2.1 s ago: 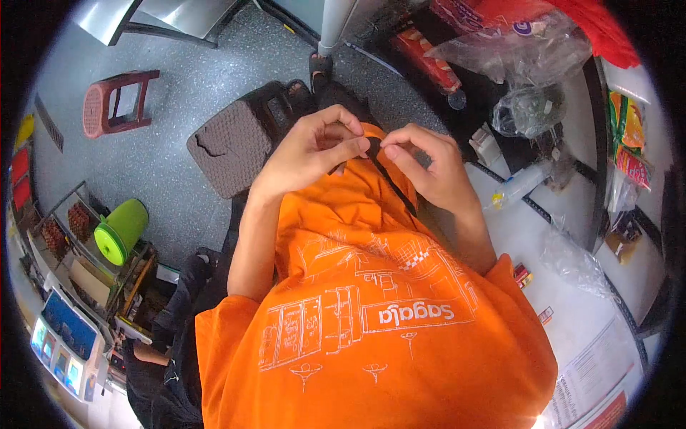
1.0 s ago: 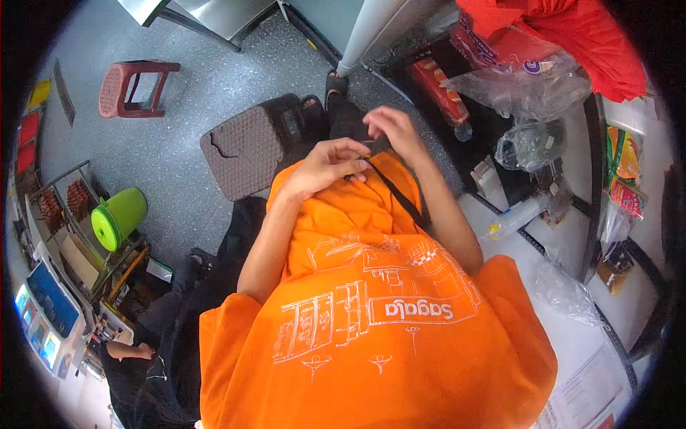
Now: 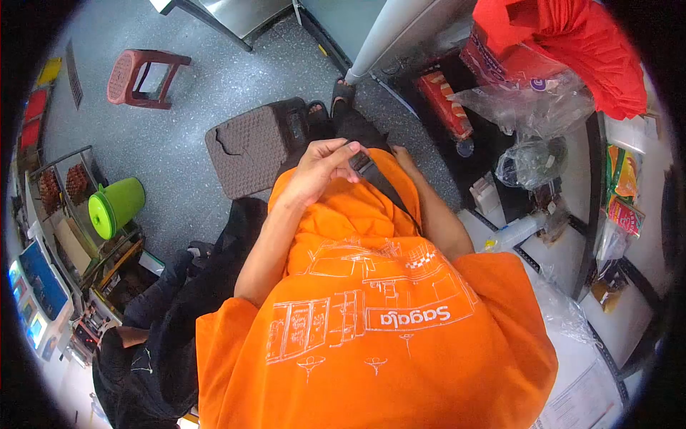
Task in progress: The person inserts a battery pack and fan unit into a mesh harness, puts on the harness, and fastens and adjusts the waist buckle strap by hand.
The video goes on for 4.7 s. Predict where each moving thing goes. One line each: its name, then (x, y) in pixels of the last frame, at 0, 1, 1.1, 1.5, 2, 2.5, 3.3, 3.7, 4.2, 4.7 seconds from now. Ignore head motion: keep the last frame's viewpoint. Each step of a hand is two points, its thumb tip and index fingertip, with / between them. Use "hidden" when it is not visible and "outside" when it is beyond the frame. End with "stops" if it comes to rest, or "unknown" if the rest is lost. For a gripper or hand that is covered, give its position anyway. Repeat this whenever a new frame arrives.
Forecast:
black strap with plastic buckle: (361, 163) (374, 172) (374, 170) (376, 161) (378, 166) (383, 168) (388, 173) (408, 180) (404, 168) (400, 165)
left hand: (353, 145)/(364, 154) (375, 150)/(387, 154) (371, 152)/(385, 153) (377, 172)/(385, 147) (375, 186)/(385, 157) (380, 180)/(385, 161) (382, 174)/(383, 168) (385, 193)/(389, 186) (397, 174)/(396, 168) (389, 174)/(393, 153)
right hand: (381, 155)/(380, 156) (385, 175)/(384, 169) (385, 173)/(387, 168) (388, 162)/(390, 156) (393, 180)/(394, 187) (387, 182)/(388, 185) (392, 172)/(397, 162) (411, 184)/(408, 165) (401, 177)/(404, 172) (398, 180)/(391, 171)

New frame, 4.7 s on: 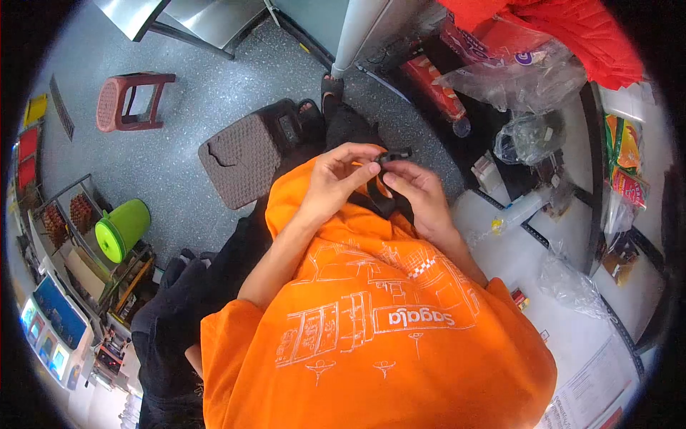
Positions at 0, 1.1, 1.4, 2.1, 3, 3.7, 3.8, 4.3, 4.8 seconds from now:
black strap with plastic buckle: (386, 161) (369, 185) (364, 187) (364, 178) (359, 188) (366, 194) (368, 193) (372, 188) (376, 188)
left hand: (375, 173)/(377, 150) (346, 194)/(369, 166) (355, 194)/(363, 173) (359, 189)/(356, 171) (353, 177)/(364, 173) (360, 183)/(369, 175) stops
right hand: (386, 177)/(378, 168) (374, 184)/(373, 179) (372, 188)/(376, 180) (371, 187)/(371, 178) (372, 186)/(372, 176) (377, 187)/(376, 179) (376, 188)/(375, 179) (382, 187)/(384, 178) (383, 193)/(384, 186)

